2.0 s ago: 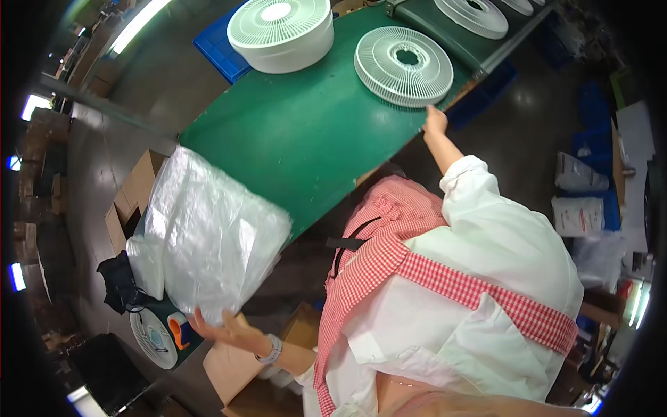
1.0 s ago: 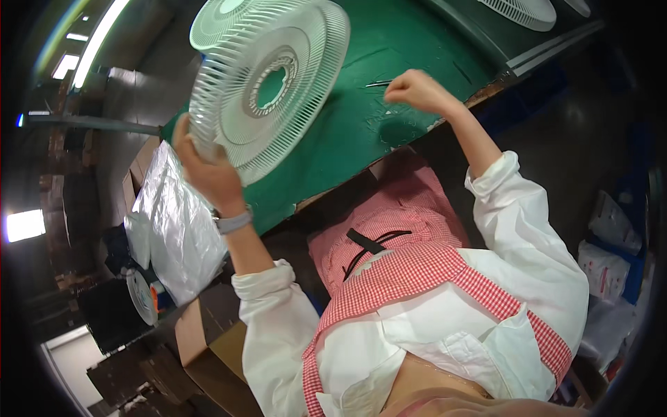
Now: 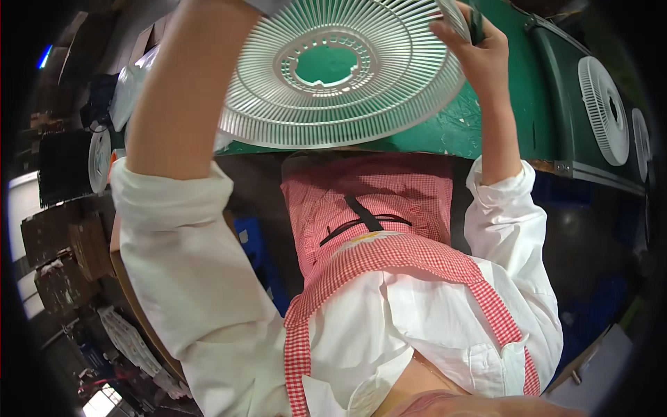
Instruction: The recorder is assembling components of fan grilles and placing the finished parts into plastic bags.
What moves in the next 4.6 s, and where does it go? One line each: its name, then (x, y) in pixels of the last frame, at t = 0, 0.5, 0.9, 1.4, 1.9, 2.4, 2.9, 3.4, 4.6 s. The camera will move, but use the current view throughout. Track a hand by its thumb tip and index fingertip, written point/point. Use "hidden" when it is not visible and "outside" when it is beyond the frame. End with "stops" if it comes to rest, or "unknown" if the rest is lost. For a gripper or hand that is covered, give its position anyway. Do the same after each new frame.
white rear fan grille with center hole: (328, 65) (331, 64) (319, 80) (316, 85) (316, 89) (311, 88) stops
green craft knife: (477, 25) (463, 63) (357, 124) (346, 128) (344, 133) (342, 127) (343, 119) (346, 124) (342, 118)
left hand: outside (247, 111)/(243, 100) (246, 110)/(240, 104) (284, 93)/(263, 66) (290, 106)/(264, 89) (289, 108)/(270, 107) (294, 109)/(273, 109) (295, 106)/(272, 98) (285, 88)/(257, 63)
right hand: (438, 20)/(438, 6) (453, 61)/(450, 53) (367, 132)/(355, 114) (353, 132)/(359, 121) (351, 137)/(362, 127) (353, 131)/(361, 122) (353, 128)/(362, 118) (355, 132)/(366, 123) (351, 128)/(361, 119)

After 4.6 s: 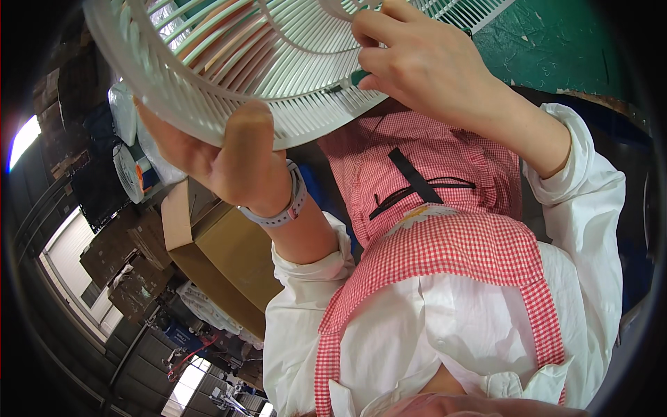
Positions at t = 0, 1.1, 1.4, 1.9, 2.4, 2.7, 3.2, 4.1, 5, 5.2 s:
green craft knife: (357, 78) (347, 82) (364, 99) (349, 82) (365, 91) (355, 80) (372, 91) (378, 93) stops
left hand: (235, 79)/(173, 71) (186, 81)/(113, 80) (194, 82)/(116, 77) (202, 87)/(204, 63) (203, 88)/(224, 70) (197, 96)/(220, 79) (200, 85)/(205, 70) (238, 69)/(221, 76) (173, 88)/(157, 57) (182, 96)/(182, 57)
right hand: (376, 87)/(388, 70) (367, 92)/(379, 71) (376, 101)/(387, 82) (368, 91)/(377, 72) (381, 94)/(392, 76) (373, 86)/(385, 71) (386, 97)/(395, 79) (390, 94)/(401, 77) stops

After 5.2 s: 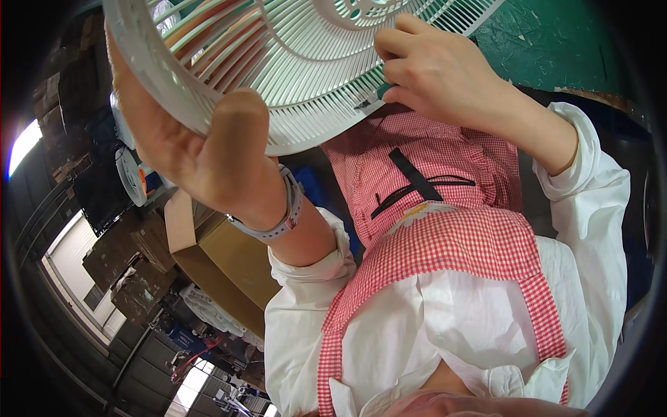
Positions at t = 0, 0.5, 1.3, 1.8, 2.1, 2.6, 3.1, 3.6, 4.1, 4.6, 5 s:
white rear fan grille with center hole: (298, 46) (297, 49) (296, 49) (298, 47) (303, 43) (322, 20) outside outside outside outside (348, 99)
green craft knife: (381, 92) (375, 80) (374, 79) (379, 84) (376, 70) (548, 43) (588, 61) stops
left hand: (194, 98)/(193, 60) (204, 97)/(181, 70) (189, 99)/(114, 88) (172, 97)/(183, 64) (194, 81)/(163, 46) (209, 102)/(174, 78) (118, 130)/(124, 87) (325, 44)/outside (124, 332)/(107, 285) outside/(165, 22) unknown
right hand: (393, 95)/(403, 78) (397, 82)/(408, 70) (398, 83)/(406, 66) (397, 87)/(407, 72) (390, 74)/(400, 63) (547, 36)/(551, 25) (469, 60)/(480, 26) unknown

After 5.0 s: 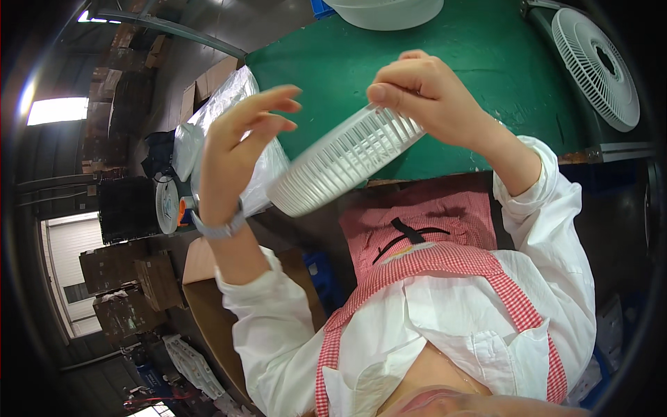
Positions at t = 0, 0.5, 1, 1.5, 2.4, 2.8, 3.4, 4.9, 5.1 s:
white rear fan grille with center hole: (349, 156) (378, 163) (359, 143) (350, 148) (359, 190) (379, 207) (381, 213) (400, 218) (416, 222)
white front fan grille with solid rim: outside outside outside outside (357, 16) (344, 98) (384, 124) (406, 170) (413, 170)
left hand: (272, 109)/(273, 80) (352, 175)/(360, 128) (307, 211)/(273, 166) (315, 210)/(291, 165) (346, 261)/(311, 213) (373, 258)/(362, 224) (377, 261)/(393, 243) (417, 242)/(396, 171) (430, 241)/(422, 184)
right hand: (369, 91)/(385, 103) (349, 77)/(360, 75) outside outside outside (396, 87)/(384, 52) (465, 118)/(433, 97) (459, 186)/(422, 147) (462, 175)/(428, 147)

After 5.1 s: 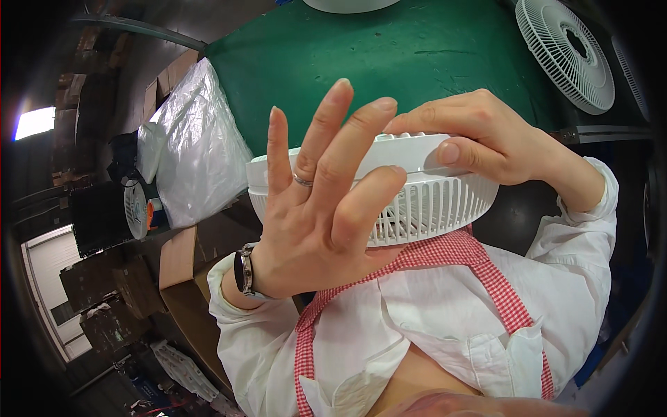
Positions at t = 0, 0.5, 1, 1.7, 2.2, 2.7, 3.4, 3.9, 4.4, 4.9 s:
white rear fan grille with center hole: (391, 208) (390, 233) (396, 229) (412, 238) (413, 241) (416, 255) (378, 185) (330, 136) (326, 169) (335, 152)
white front fan grille with solid rim: (386, 154) (386, 172) (392, 168) (397, 173) (398, 180) (404, 169) (365, 140) (322, 94) (311, 127) (319, 110)
left hand: (405, 227)/(398, 170) (407, 251)/(390, 153) (407, 242)/(400, 166) (417, 249)/(424, 189) (426, 256)/(435, 195) (419, 274)/(433, 212) (343, 215)/(303, 147) (332, 162)/(278, 100) (312, 185)/(259, 133) (317, 171)/(273, 110)
right hand: (439, 158)/(400, 129) (445, 192)/(410, 158) (465, 191)/(418, 155) (460, 214)/(411, 168) (459, 210)/(412, 162) (457, 230)/(411, 180) (453, 215)/(443, 105) (359, 157)/(305, 74) (381, 160)/(335, 88) (378, 146)/(342, 77)

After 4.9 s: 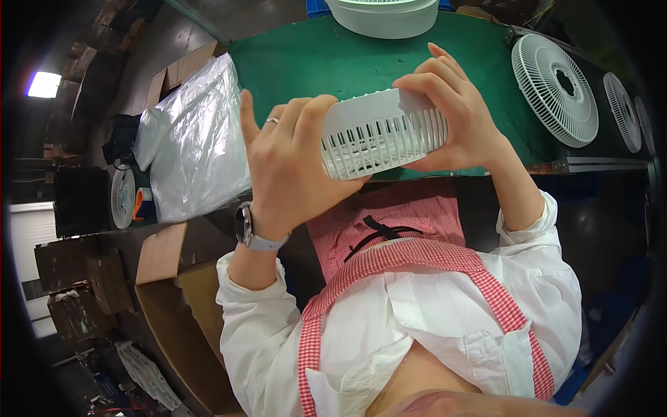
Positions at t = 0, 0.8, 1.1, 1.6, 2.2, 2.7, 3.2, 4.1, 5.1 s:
white rear fan grille with center hole: (375, 148) (365, 157) (358, 156) (363, 156) (359, 158) (359, 169) (356, 163) (345, 129) (393, 116)
white front fan grille with solid rim: (367, 108) (356, 114) (349, 112) (353, 116) (350, 113) (352, 116) (353, 110) (339, 89) (389, 124)
left hand: (348, 167)/(329, 97) (343, 179)/(309, 111) (336, 183)/(302, 110) (341, 180)/(303, 116) (349, 176)/(329, 95) (361, 139)/(331, 123) (361, 128)/(335, 107) (287, 171)/(248, 115) (212, 158)/(206, 155)
right hand: (409, 150)/(396, 82) (401, 166)/(383, 95) (400, 168)/(376, 123) (396, 170)/(398, 86) (395, 173)/(378, 131) (396, 166)/(378, 133) (396, 164)/(374, 125) (424, 133)/(422, 38) (444, 79)/(446, 80)

